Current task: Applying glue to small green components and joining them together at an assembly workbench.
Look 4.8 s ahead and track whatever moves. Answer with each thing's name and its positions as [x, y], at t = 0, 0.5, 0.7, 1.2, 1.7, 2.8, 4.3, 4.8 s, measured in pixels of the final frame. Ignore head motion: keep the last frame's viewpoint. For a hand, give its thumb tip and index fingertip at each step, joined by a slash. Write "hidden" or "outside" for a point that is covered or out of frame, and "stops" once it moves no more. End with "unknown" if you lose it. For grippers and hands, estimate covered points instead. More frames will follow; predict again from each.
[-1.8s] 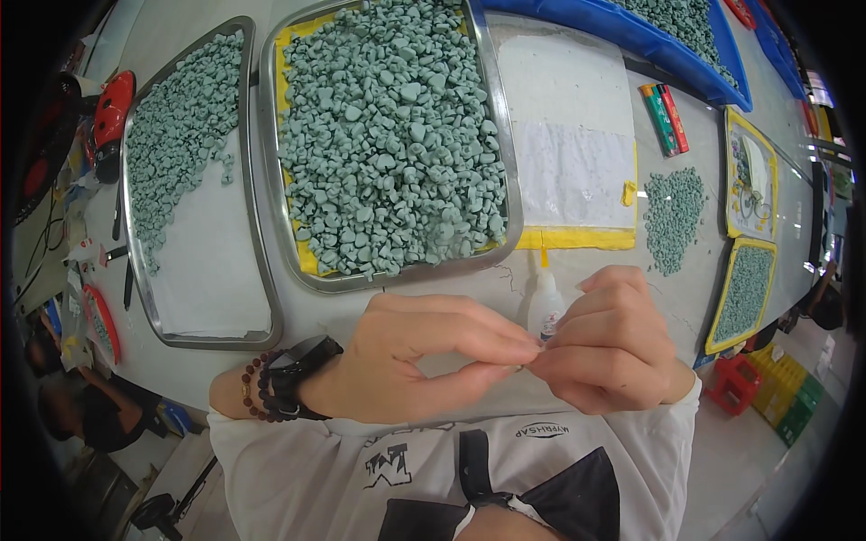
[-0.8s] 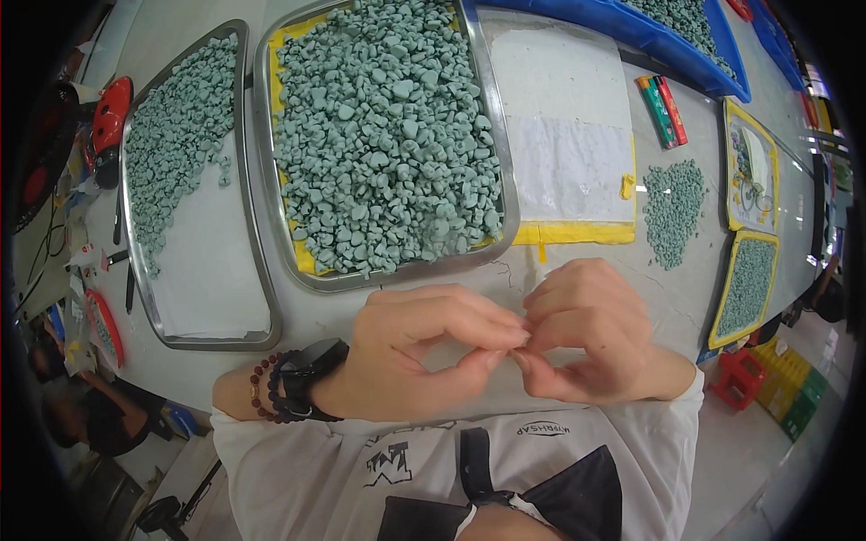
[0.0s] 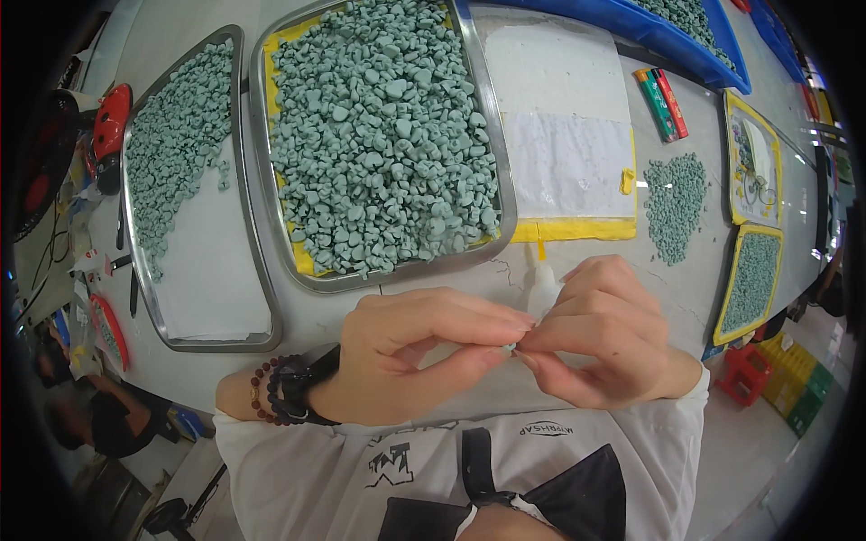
small green component: [510, 349] hidden hidden hidden hidden [512, 384] [197, 226] [197, 226]
left hand: [482, 359]/[512, 337] [486, 355]/[505, 346] [473, 362]/[490, 356] [459, 450]/[453, 479] [493, 497]/[498, 528] [486, 457]/[531, 446] [359, 287]/[356, 262] [357, 276]/[367, 257]
right hand: [534, 344]/[535, 335] [530, 346]/[531, 336] [527, 353]/[532, 341] [515, 494]/[537, 511] [530, 529]/[552, 540] [543, 439]/[557, 469] [725, 499]/[733, 456] [535, 352]/[535, 285]

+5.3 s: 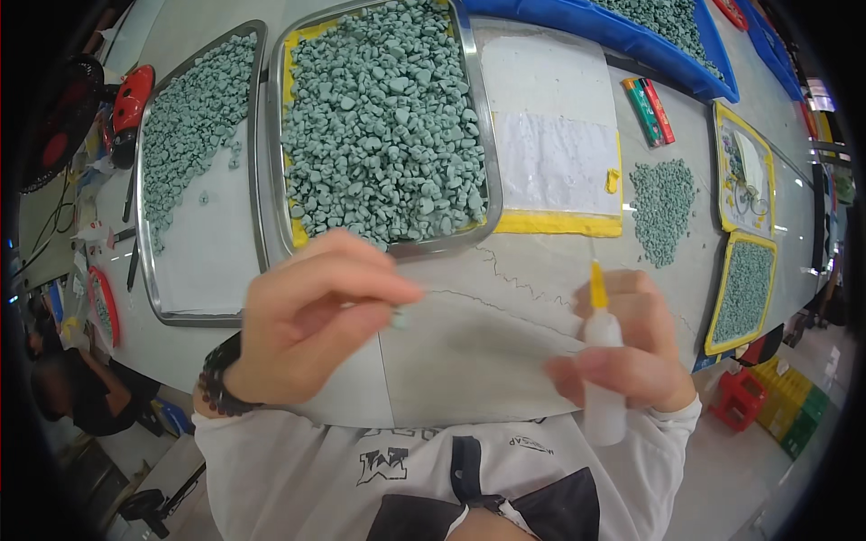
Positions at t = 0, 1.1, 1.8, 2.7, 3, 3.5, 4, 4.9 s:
white glue bottle with yellow nozzle: [604, 368] [592, 384] [618, 374] [598, 370] [603, 373] [608, 381] [525, 247] [525, 247]
small green component: [399, 319] [477, 316] [475, 330] [474, 338] [474, 337] [472, 335] [410, 311] [459, 319]
left hand: [364, 296]/[398, 276] [464, 328]/[473, 288] [459, 362]/[472, 308] [456, 370]/[472, 318] [457, 369]/[473, 317] [454, 364]/[464, 311] [391, 325]/[412, 283] [438, 334]/[468, 300]
right hand: [538, 353]/[551, 332] [524, 410]/[538, 372] [658, 457]/[563, 370] [625, 456]/[542, 367] [635, 449]/[551, 372] [615, 453]/[556, 375] [675, 271]/[682, 254] [704, 256]/[708, 249]

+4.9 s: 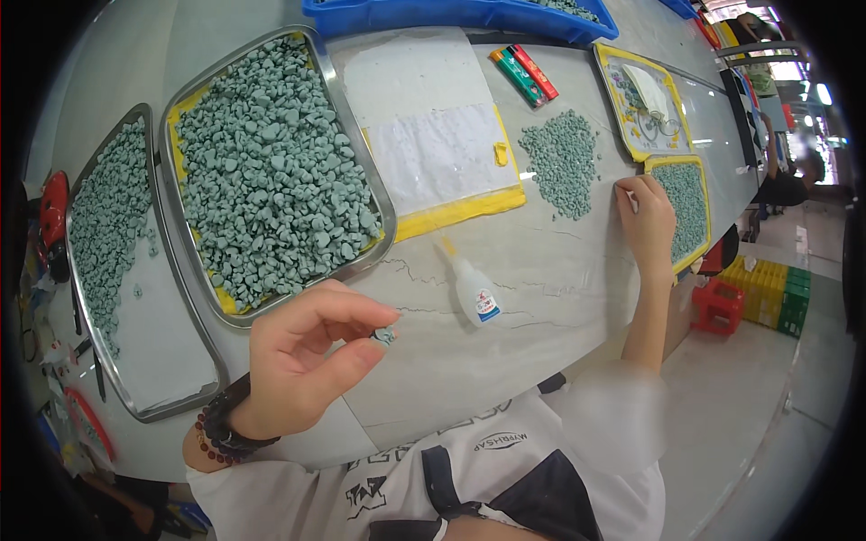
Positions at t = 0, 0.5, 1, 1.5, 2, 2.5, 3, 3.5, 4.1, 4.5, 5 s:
small green component: [384, 334] [396, 344] [408, 353] [410, 357] [401, 341] [401, 332] [399, 325] [401, 330] [404, 349] stops
tiny green piece: hidden hidden hidden [412, 352] [427, 317] [418, 309] [413, 310] [417, 316] [410, 342] stops
left hand: [371, 354]/[385, 315] [389, 380]/[413, 343] [393, 367]/[418, 331] [392, 364]/[421, 332] [389, 361]/[411, 321] [387, 351]/[404, 307] [385, 344]/[400, 304] [390, 346]/[400, 302] [396, 365]/[390, 338] stops
right hand: [625, 194]/[626, 186] [420, 332]/[396, 335] [437, 337]/[414, 328] [429, 342]/[416, 329] [443, 321]/[439, 309] [436, 311]/[433, 296] [438, 304]/[425, 291] [445, 329]/[431, 304] [425, 353]/[423, 336] [423, 348]/[422, 332] [423, 345]/[412, 330]

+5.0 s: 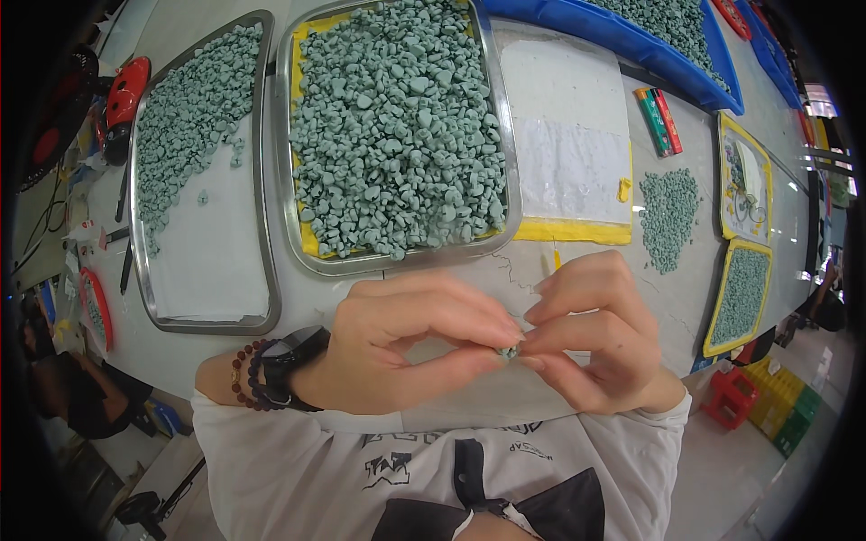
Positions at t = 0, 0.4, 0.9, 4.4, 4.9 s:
small green component: [507, 353] [509, 357] hidden [481, 315] [485, 329]
left hand: [484, 363]/[503, 342] [482, 364]/[501, 343] [485, 358]/[502, 346] [471, 335]/[489, 314] [469, 347]/[494, 316]

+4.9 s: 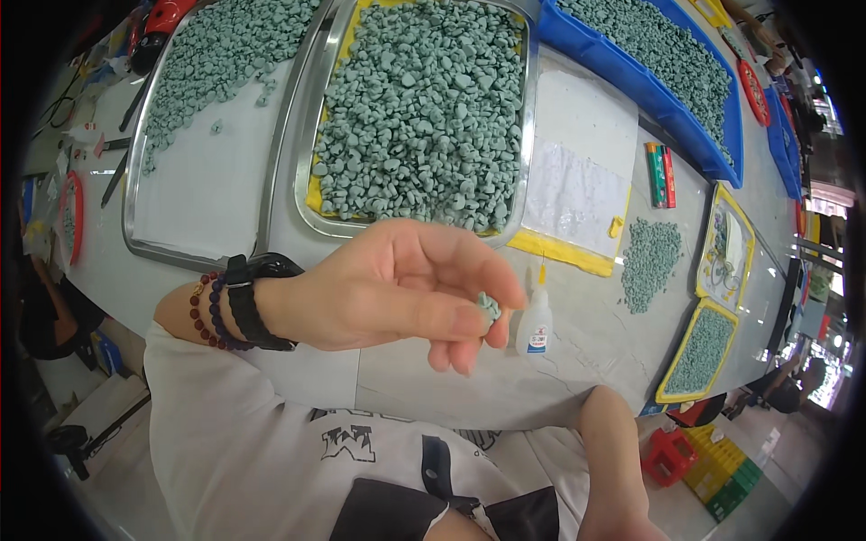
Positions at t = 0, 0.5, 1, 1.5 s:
small green component: [487, 307] [479, 277] [450, 249] hidden
left hand: [472, 319]/[496, 298] [475, 289]/[490, 282] [442, 267]/[458, 256] [350, 256]/[378, 223]

